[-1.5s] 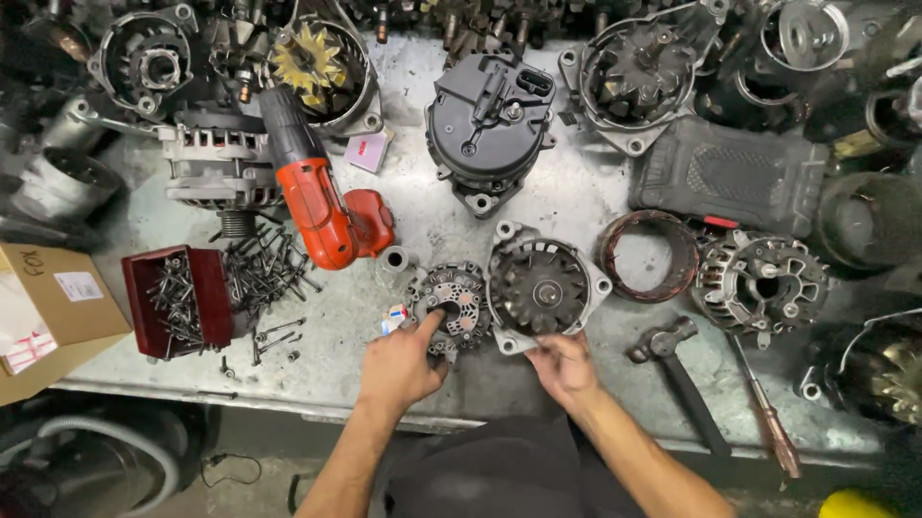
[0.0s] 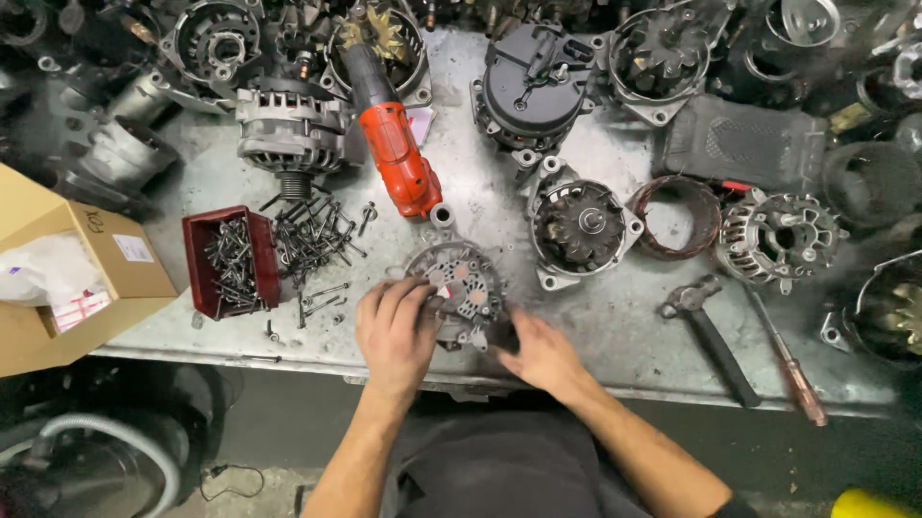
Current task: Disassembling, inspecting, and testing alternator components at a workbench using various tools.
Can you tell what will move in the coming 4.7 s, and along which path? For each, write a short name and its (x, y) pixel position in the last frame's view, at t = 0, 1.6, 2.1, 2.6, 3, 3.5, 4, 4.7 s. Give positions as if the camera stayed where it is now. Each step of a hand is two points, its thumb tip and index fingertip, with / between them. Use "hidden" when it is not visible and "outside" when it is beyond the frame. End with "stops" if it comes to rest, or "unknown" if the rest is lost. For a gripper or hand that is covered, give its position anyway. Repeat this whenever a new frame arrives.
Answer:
small blue, red and white box: (439, 294) (503, 175) stops
round alternator rectifier plate: (455, 292) (427, 298) stops
blue spool of solder wire: hidden hidden outside outside outside (488, 366) (451, 377) (505, 380)
small black-handled screwdriver: (504, 331) (452, 186) stops
left hand: (440, 299)/(437, 286) (417, 287)/(405, 279) unknown
right hand: (495, 352)/(510, 315) (591, 323)/(571, 286) outside outside outside (483, 371)/(504, 333) (484, 364)/(479, 346) (544, 367)/(548, 356)

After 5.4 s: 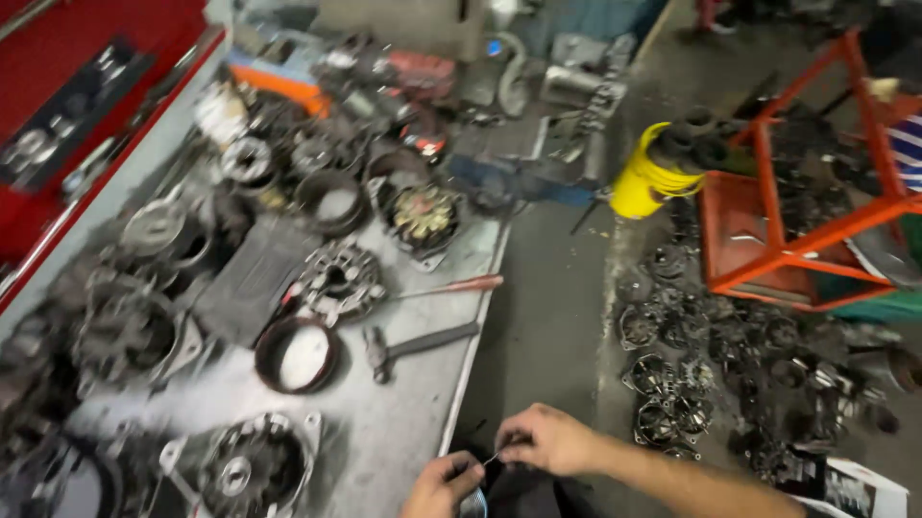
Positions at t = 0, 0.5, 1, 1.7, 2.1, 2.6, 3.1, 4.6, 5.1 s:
round alternator rectifier plate: outside outside outside outside outside outside outside (220, 513) (220, 513)
silver alternator housing with dark rotor: (248, 468) (248, 468) (248, 468) (248, 468) (248, 468) (248, 468) (279, 417) (242, 376) (242, 376)
blue spool of solder wire: (471, 505) (437, 499) outside outside outside outside outside stops
copper-wound stator ring: (298, 354) (298, 354) (298, 354) (298, 354) (298, 354) (298, 354) (298, 354) (325, 368) (376, 455)
left hand: (479, 469)/(478, 482) (444, 466)/(444, 478) outside outside outside outside outside (313, 515)/(297, 515) (346, 463)/(354, 447)
right hand: (508, 460)/(505, 458) (475, 452)/(476, 468) outside (359, 482)/(340, 483) outside outside (343, 425)/(341, 428) (378, 374)/(369, 351) (418, 416)/(423, 420)

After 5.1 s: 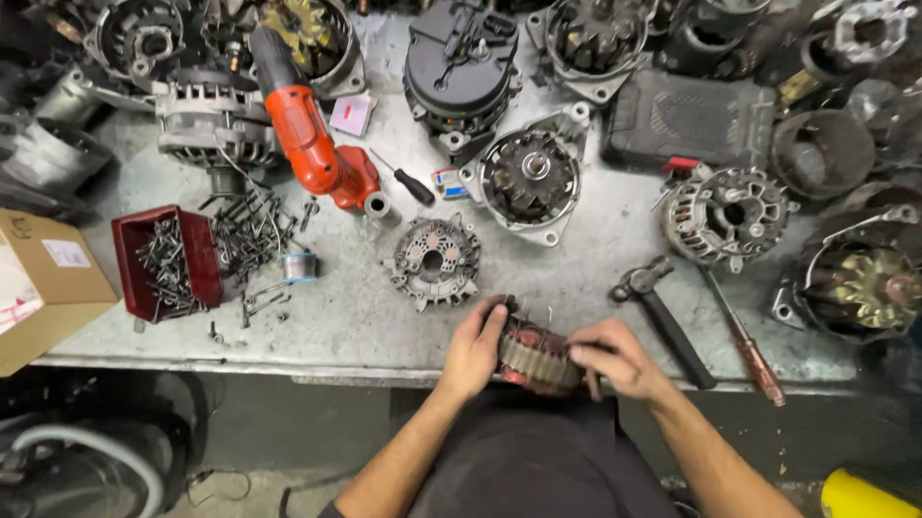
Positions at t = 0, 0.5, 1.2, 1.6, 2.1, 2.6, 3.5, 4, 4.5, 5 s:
copper-wound stator ring: (540, 357) (549, 337) (547, 342) (551, 341) (555, 346) (556, 341) stops
left hand: (504, 312)/(513, 302) (496, 308)/(499, 306) (507, 314)/(511, 319) (503, 315)/(510, 321) (507, 317)/(506, 314) (510, 311)/(512, 316) (516, 331)/(522, 326) (511, 316)/(507, 305) (514, 306)/(518, 303) (514, 294)/(522, 299)
right hand: (575, 363)/(568, 364) (590, 294)/(579, 307) (569, 312)/(571, 330) (573, 313)/(575, 331) (576, 321)/(582, 339) (585, 326)/(591, 341) stops

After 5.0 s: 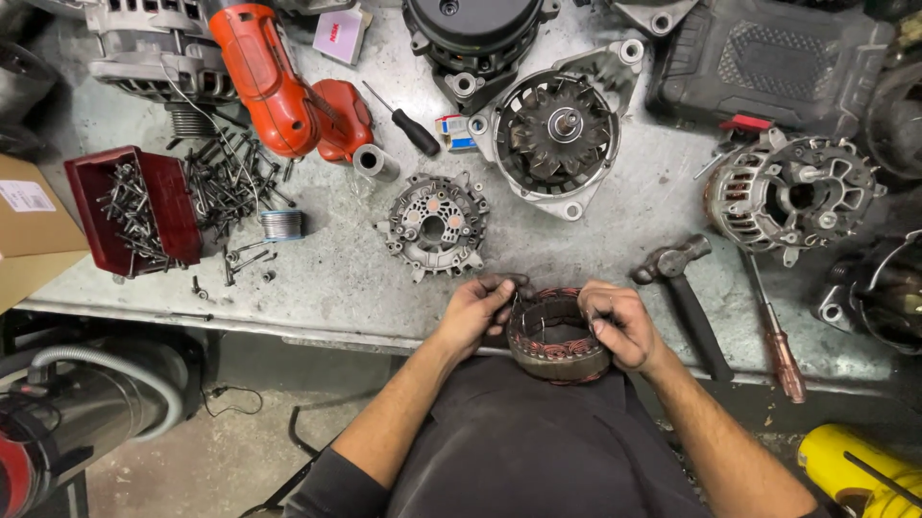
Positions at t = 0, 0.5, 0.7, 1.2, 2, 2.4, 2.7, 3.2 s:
copper-wound stator ring: (559, 335) (558, 333) (558, 332) (556, 332) (558, 344) (545, 289) (533, 284) (540, 284)
left hand: (513, 279)/(521, 283) (513, 278)/(520, 284) (511, 279)/(512, 280) (527, 294)/(523, 277) (468, 288)/(459, 282) (491, 313)/(466, 287) (513, 340)/(480, 287) (508, 328)/(488, 289)
right hand: (592, 322)/(597, 332) (592, 321)/(596, 331) (592, 320)/(597, 329) (588, 320)/(593, 329) (588, 328)/(595, 339) (561, 299)/(577, 312) (543, 308)/(558, 315) (593, 318)/(599, 288)

